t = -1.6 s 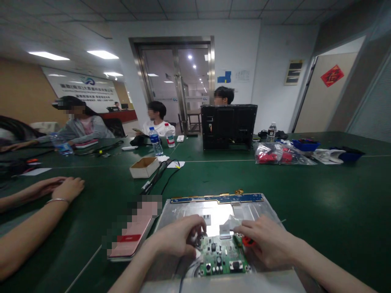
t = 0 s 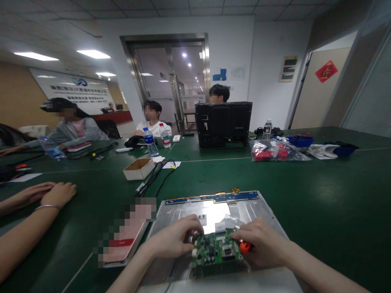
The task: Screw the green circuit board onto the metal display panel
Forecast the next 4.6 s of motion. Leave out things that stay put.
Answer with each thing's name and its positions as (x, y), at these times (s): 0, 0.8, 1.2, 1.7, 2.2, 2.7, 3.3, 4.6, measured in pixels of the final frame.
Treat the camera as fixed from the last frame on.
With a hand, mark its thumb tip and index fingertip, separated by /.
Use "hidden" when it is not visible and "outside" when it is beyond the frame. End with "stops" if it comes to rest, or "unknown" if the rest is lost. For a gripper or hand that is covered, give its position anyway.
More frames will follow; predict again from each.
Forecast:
green circuit board: (216, 248) (217, 254) stops
orange and black screwdriver: (245, 246) (246, 241) (245, 244) (254, 218) (268, 210) (254, 218) (253, 215) (221, 196)
left hand: (188, 250)/(201, 244) (188, 260)/(198, 242) (195, 227)/(196, 224) (190, 220)/(191, 222) (192, 222)/(191, 225) (195, 224)/(190, 229) (199, 239)/(195, 240) (198, 243)/(199, 243)
right hand: (241, 255)/(233, 247) (241, 264)/(229, 234) (240, 265)/(229, 237) (245, 217)/(239, 217) (269, 188)/(256, 204) (251, 195)/(245, 214) (251, 194)/(246, 211) (219, 190)/(218, 196)

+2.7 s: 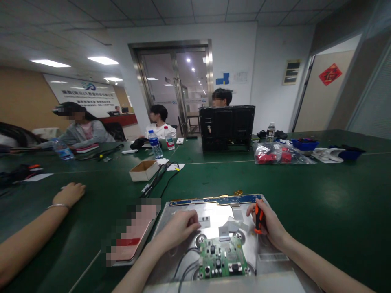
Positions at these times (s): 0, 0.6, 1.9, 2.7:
orange and black screwdriver: (258, 220) (257, 218) (225, 197) (226, 204)
left hand: (200, 225)/(195, 229) (204, 240)/(200, 241) (203, 243)/(204, 244) (204, 246)/(203, 246)
right hand: (255, 197)/(249, 216) (255, 196)/(250, 213) (224, 191)/(223, 198) (219, 203)/(223, 207)

